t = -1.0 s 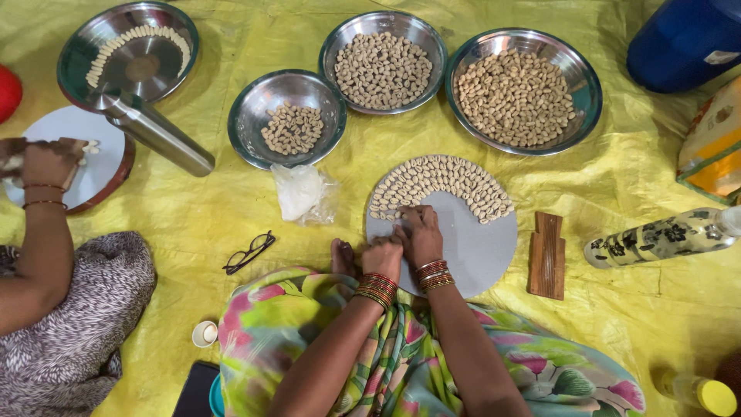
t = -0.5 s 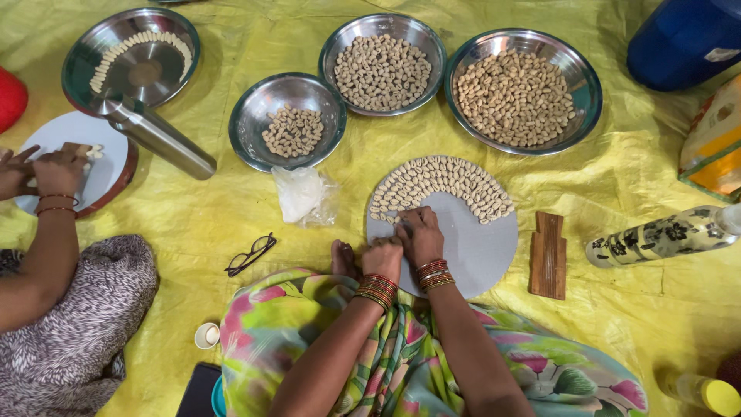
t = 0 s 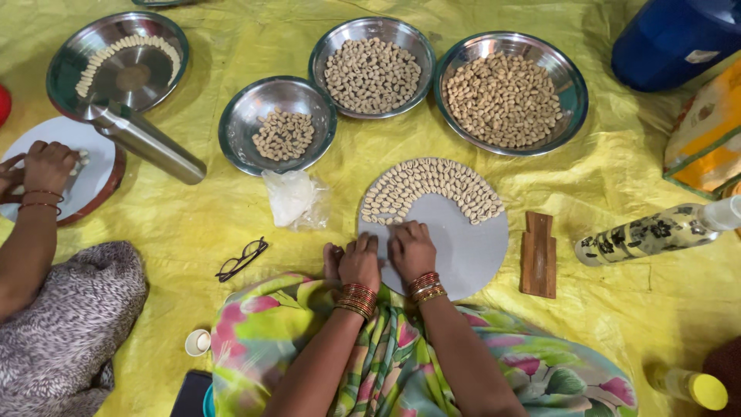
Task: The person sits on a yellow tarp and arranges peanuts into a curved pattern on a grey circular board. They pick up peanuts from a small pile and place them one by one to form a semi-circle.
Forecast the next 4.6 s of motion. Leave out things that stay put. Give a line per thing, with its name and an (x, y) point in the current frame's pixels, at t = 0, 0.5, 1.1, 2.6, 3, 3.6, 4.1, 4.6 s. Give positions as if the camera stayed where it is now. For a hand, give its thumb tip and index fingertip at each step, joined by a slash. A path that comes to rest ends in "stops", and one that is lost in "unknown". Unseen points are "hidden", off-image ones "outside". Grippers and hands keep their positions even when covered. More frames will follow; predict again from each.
left hand: (378, 260)/(374, 239) (377, 248)/(374, 225) (379, 246)/(359, 217) (379, 241)/(356, 203) (379, 242)/(354, 205) (378, 241)/(358, 204) (378, 241)/(359, 205) (385, 249)/(385, 236)
right hand: (394, 238)/(391, 226) (387, 242)/(383, 223) (394, 241)/(392, 228) (405, 242)/(402, 230) (408, 238)/(407, 225) (396, 233)/(398, 218) stops

